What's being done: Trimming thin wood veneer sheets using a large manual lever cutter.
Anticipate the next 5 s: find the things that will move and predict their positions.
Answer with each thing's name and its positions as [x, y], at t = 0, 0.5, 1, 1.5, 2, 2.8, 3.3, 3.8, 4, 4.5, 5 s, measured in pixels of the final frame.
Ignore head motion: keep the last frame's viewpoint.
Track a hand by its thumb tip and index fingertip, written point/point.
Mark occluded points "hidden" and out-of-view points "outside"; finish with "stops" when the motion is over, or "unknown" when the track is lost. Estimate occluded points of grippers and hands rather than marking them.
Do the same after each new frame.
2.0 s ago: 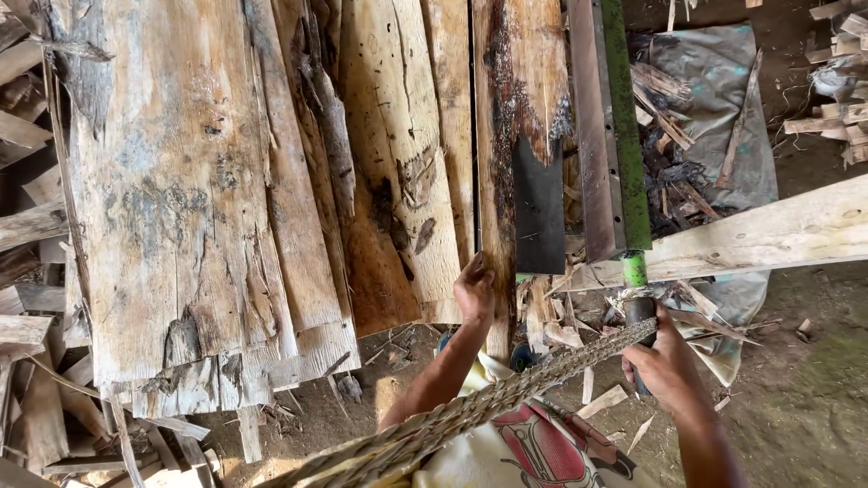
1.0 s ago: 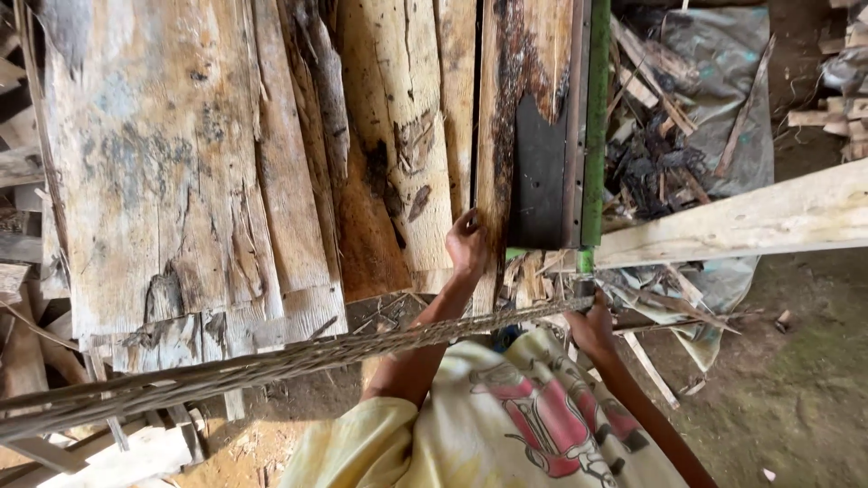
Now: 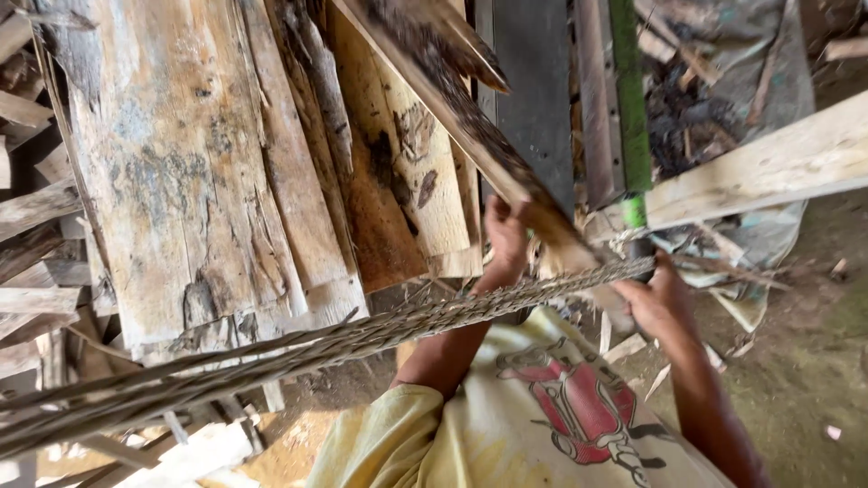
green cutter lever with blade: [618, 115] [619, 119] [655, 117] [623, 130] [613, 151] [617, 150] [631, 150] [631, 150] [631, 150] [638, 116] [607, 117]
narrow notched veneer piece with dark streak: [454, 108] [443, 127] [448, 126] [500, 228] [496, 231] [488, 237] [410, 241] [110, 309] [152, 325] [231, 206] [270, 153]
left hand: [525, 199]/[519, 194] [416, 129]/[390, 130] [413, 127]/[411, 127] [500, 253]/[493, 255] [512, 252]/[503, 255] [512, 263]/[514, 264] [435, 279]/[441, 282] [128, 348]/[114, 342] [110, 360]/[123, 348] [244, 217]/[255, 210] [277, 166]/[276, 185]
right hand: [617, 280]/[644, 248] [624, 281]/[637, 248] [617, 284]/[637, 248] [627, 284]/[634, 252] [625, 281]/[635, 255] [619, 288]/[617, 280] [599, 303]/[594, 268] [551, 303]/[567, 263] [579, 292]/[590, 268] [638, 262]/[649, 219] [608, 263]/[627, 235]

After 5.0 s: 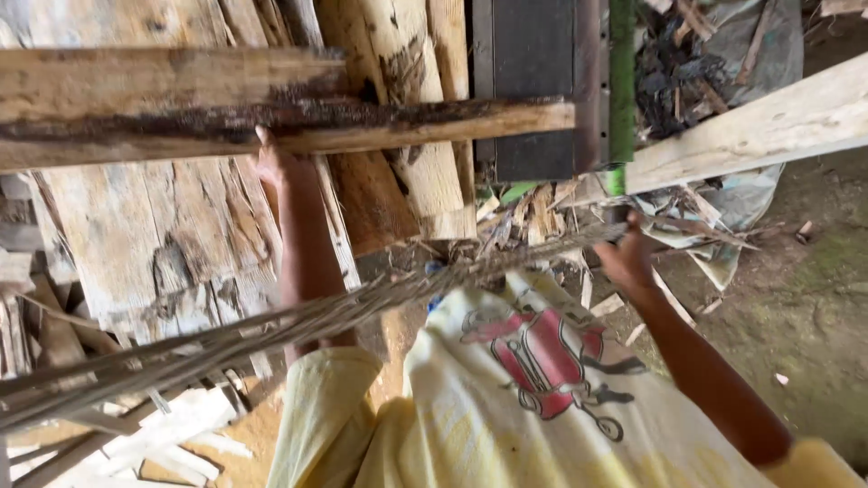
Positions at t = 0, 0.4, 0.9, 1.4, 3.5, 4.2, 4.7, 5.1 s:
green cutter lever with blade: [610, 92] [612, 82] [586, 46] [584, 91] hidden [574, 85] [604, 18] outside
narrow notched veneer piece with dark streak: [251, 115] [239, 155] [234, 180] [220, 185] hidden hidden hidden hidden
left hand: [258, 130]/[257, 150] [230, 172]/[241, 164] [286, 242]/[240, 225] [209, 318]/[197, 292] outside [308, 253]/[282, 238] [261, 228]/[219, 210] [238, 204]/[195, 180]
right hand: [598, 243]/[618, 215] [605, 266]/[626, 241] [601, 249]/[617, 235] [597, 239]/[613, 238] unknown

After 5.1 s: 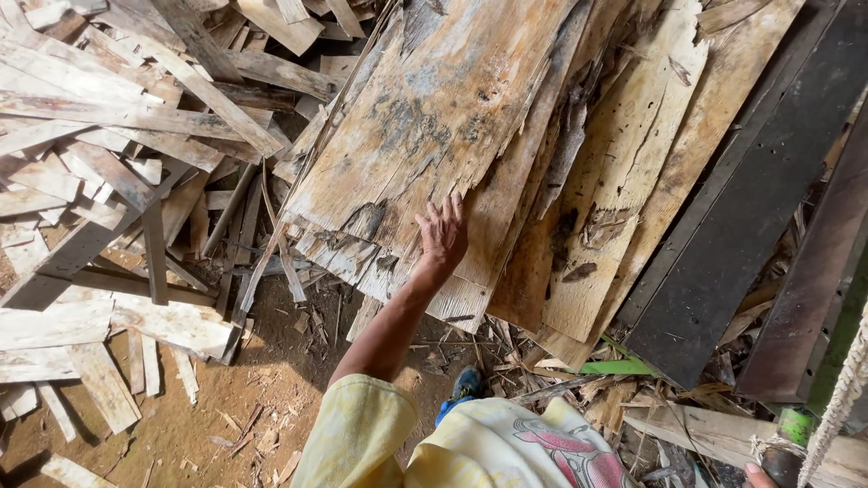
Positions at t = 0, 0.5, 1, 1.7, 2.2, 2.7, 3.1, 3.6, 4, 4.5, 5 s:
green cutter lever with blade: [821, 288] [824, 265] [826, 262] [790, 333] [790, 343] [789, 354] hidden hidden hidden hidden hidden
wide mold-stained veneer sheet: [427, 108] [427, 108] [432, 109] [414, 83] [413, 69] [432, 112] [432, 135] [447, 120] [444, 116] [393, 97] [388, 70]
long thin veneer strip: hidden hidden hidden hidden hidden hidden hidden hidden hidden [408, 98] [381, 78]
left hand: [462, 225]/[454, 193] [484, 182]/[468, 148] [468, 176]/[467, 149] [437, 111]/[431, 118] [397, 104]/[405, 94] [423, 205]/[403, 170] [406, 219]/[390, 188] [393, 261]/[377, 206] [387, 259]/[376, 212] [365, 243]/[359, 211] [322, 204]/[333, 207]

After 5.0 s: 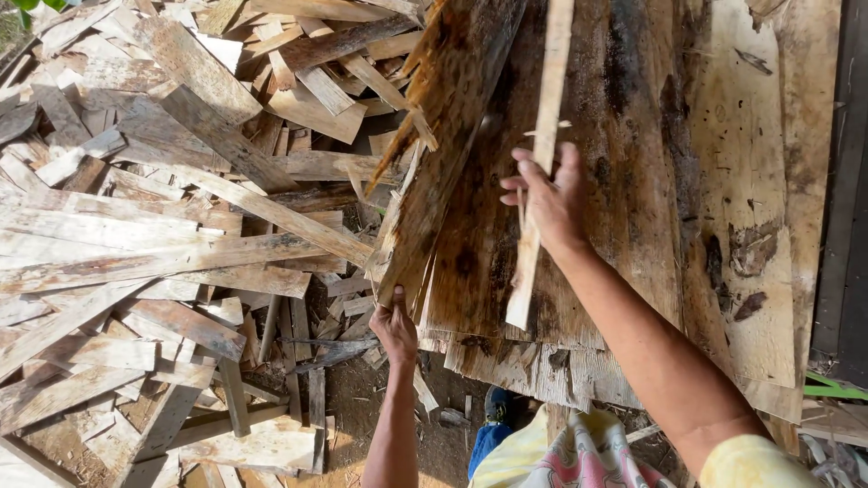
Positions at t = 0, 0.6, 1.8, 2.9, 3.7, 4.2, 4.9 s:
wide mold-stained veneer sheet: [448, 122] [386, 183] [368, 143] [416, 199] [505, 224] [500, 290] [537, 295]
long thin veneer strip: [541, 156] [583, 177] stops
left hand: [396, 290]/[404, 287] [389, 299]/[397, 303] [379, 274]/[374, 275] [482, 393]/[463, 374] [507, 468]/[514, 455] outside outside
right hand: [529, 161]/[541, 142] [552, 297]/[569, 257] [496, 330]/[475, 297] [510, 279]/[492, 272] [552, 380]/[539, 336] [639, 373]/[635, 358] [641, 254]/[661, 243]

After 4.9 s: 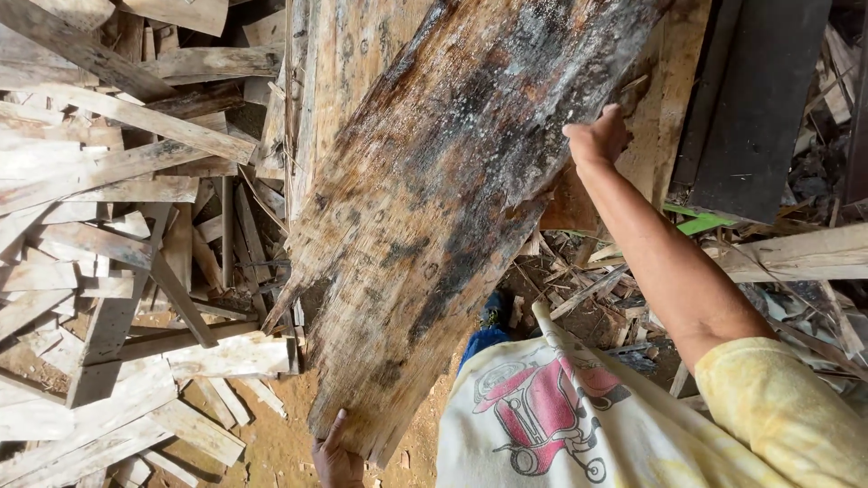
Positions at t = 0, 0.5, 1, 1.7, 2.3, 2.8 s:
wide mold-stained veneer sheet: [454, 197] [418, 198] [415, 206] [438, 198] [435, 191] [433, 201]
ragged dark veneer fragment: hidden [552, 43] [556, 48] [602, 79] [593, 91] [718, 54]
right hand: [574, 134]/[596, 117] [532, 118]/[526, 99] [525, 128]/[529, 98] [593, 99]/[586, 96] [598, 118]/[597, 100] [753, 96]/[761, 71]

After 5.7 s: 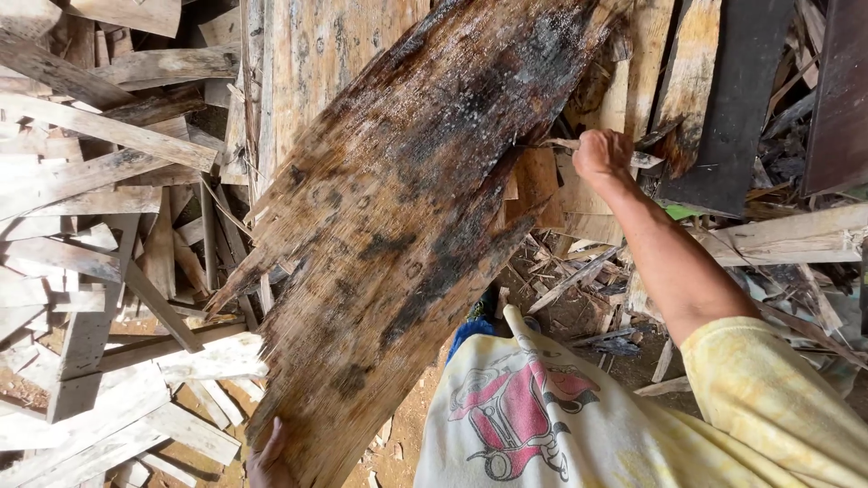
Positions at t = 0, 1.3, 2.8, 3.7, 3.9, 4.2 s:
wide mold-stained veneer sheet: [407, 210] [402, 149] [437, 137] [656, 86] [642, 85] [625, 91]
small dark bark scrap: [617, 152] hidden [702, 185] [749, 213] [745, 218] [755, 221]
left hand: [271, 447]/[277, 439] [352, 355]/[354, 345] [396, 298]/[403, 292] [637, 290]/[621, 279] [632, 285]/[621, 282] [638, 288]/[627, 287]
right hand: [589, 146]/[587, 158] outside [633, 221]/[667, 197] [700, 233]/[743, 235] [694, 236]/[715, 238] [722, 245]/[717, 245]

